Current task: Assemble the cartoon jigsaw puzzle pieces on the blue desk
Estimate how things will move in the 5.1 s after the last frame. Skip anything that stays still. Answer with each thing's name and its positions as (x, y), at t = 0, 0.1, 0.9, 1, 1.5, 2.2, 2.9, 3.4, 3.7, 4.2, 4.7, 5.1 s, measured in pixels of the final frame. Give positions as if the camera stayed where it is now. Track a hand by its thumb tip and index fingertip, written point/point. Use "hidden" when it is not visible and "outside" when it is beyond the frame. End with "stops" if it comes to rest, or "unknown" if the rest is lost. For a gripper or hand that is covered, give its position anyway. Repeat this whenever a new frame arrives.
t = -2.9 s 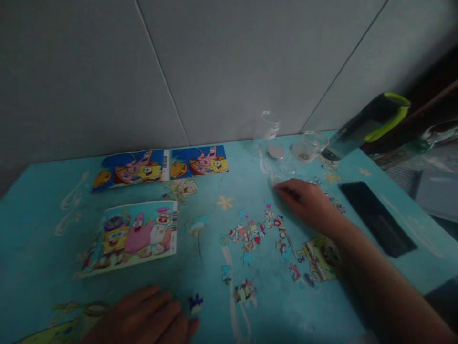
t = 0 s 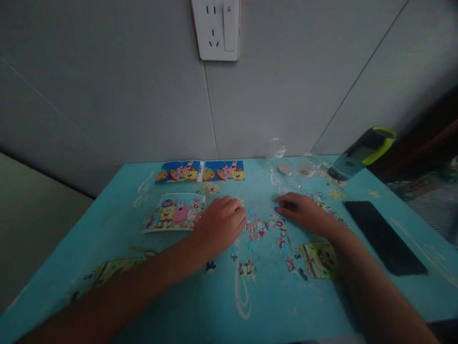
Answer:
light blue puzzle piece: (251, 212) (252, 214) (269, 205) (269, 205) (269, 205) hidden hidden hidden hidden hidden hidden hidden
left hand: (244, 221)/(240, 222) (251, 217)/(247, 215) (270, 210)/(267, 206) (270, 210)/(268, 206) (271, 211)/(267, 207) (254, 210)/(253, 208) (201, 234)/(206, 232) (203, 243)/(209, 241) (205, 243)/(211, 243) (207, 244)/(213, 244) (208, 258)/(208, 260) (172, 280)/(184, 272)
right hand: (278, 209)/(275, 204) (278, 209)/(275, 204) (277, 211)/(275, 207) (277, 211)/(275, 206) (277, 211)/(275, 206) (277, 209)/(274, 210) (277, 207)/(277, 208) (279, 214)/(278, 213) (278, 218)/(276, 215) (269, 226)/(268, 226) (297, 203)/(294, 204) (303, 221)/(300, 218)

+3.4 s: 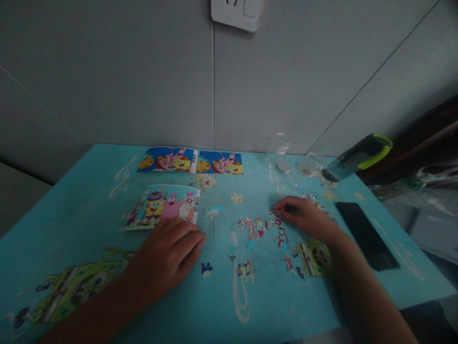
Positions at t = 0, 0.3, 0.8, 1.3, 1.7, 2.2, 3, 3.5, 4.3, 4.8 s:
left hand: (199, 243)/(205, 240) (201, 243)/(207, 242) (203, 243)/(209, 243) (203, 259)/(203, 260) (161, 285)/(176, 275) (186, 264)/(197, 249) (183, 252)/(178, 223) (181, 244)/(182, 232) (172, 228)/(178, 218) unknown
right hand: (278, 212)/(276, 211) (276, 216)/(273, 213) (268, 224)/(266, 224) (299, 203)/(293, 203) (303, 221)/(297, 217) (304, 216)/(300, 212) (301, 219)/(297, 215) (297, 224)/(294, 220) (276, 197)/(274, 198) (280, 195)/(278, 197)

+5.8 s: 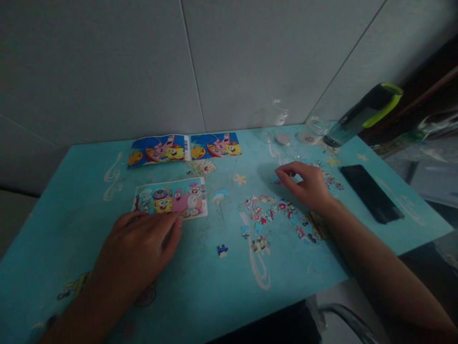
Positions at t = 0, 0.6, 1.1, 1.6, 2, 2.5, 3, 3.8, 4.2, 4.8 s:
multicolored puzzle piece: hidden hidden hidden hidden hidden (254, 213) (253, 218) (271, 247) (269, 243) (267, 242)
left hand: (178, 227)/(179, 220) (181, 231)/(181, 221) (179, 230)/(180, 219) (181, 231)/(182, 217) (181, 231)/(183, 217) (180, 229)/(183, 217) (180, 227)/(181, 219) (254, 271)/(261, 256) (258, 264)/(267, 246) (258, 266)/(268, 246)
right hand: (280, 175)/(278, 176) (282, 171)/(279, 173) (281, 172)/(279, 174) (281, 172)/(279, 174) (278, 177)/(275, 177) (262, 218)/(254, 215) (257, 221)/(255, 218) (282, 252)/(272, 243) (278, 247)/(273, 243) (277, 246)/(271, 243)

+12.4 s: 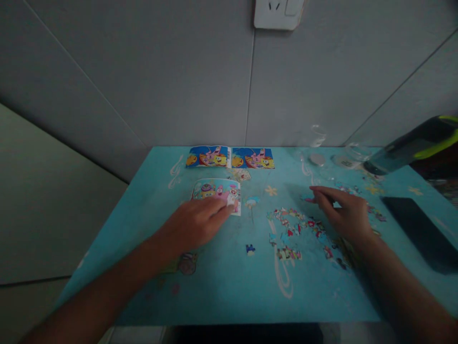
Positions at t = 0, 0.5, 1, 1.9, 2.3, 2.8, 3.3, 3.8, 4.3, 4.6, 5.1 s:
pink and white puzzle piece: hidden (318, 202) (327, 200) (333, 213) (298, 257) (298, 262) (299, 263) (303, 247) stops
left hand: (223, 219)/(233, 216) (235, 257)/(245, 249) (241, 269)/(249, 262) (234, 252)/(242, 249) (235, 254)/(243, 252) (236, 256)/(242, 253) (237, 257)/(243, 253) (236, 255)/(242, 251) (235, 253)/(240, 249) stops
right hand: (317, 199)/(312, 191) (320, 198)/(314, 191) (331, 191)/(324, 186) (335, 208)/(326, 200) (305, 269)/(297, 254) (304, 267)/(297, 264) (304, 269)/(299, 263) (303, 223)/(298, 218) (292, 214)/(292, 212) (295, 214)/(296, 209) (296, 214)/(294, 209)

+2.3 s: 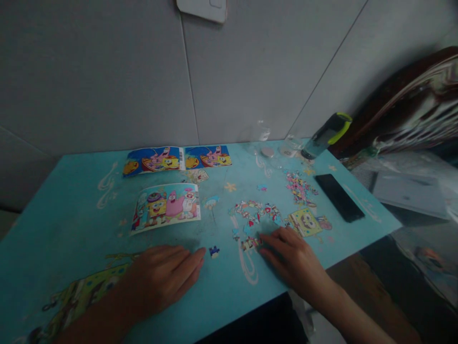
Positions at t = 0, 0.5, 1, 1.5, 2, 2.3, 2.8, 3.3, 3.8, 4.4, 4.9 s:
pink and white puzzle piece: (258, 243) (259, 247) (260, 248) (262, 232) (262, 232) (262, 232) (262, 232) (262, 232) hidden hidden hidden
white patterned puzzle piece: hidden hidden hidden (252, 204) (248, 202) (251, 202) (250, 202) (254, 200) (258, 242) (253, 242) (252, 242)
left hand: (196, 262)/(205, 257) (196, 264)/(204, 258) (199, 263)/(205, 257) (197, 262)/(204, 256) (195, 260)/(201, 254) (196, 258)/(201, 252) (196, 258)/(202, 252) (235, 265)/(239, 258) (245, 266)/(254, 252) stops
right hand: (266, 251)/(258, 239) (264, 250)/(259, 249) (265, 251)/(261, 248) (260, 210)/(256, 206) (251, 204)/(251, 202) (254, 203)/(254, 199) (254, 203)/(252, 199) (255, 202)/(258, 203) (265, 244)/(260, 245) (261, 241)/(257, 241) (260, 242)/(259, 242)

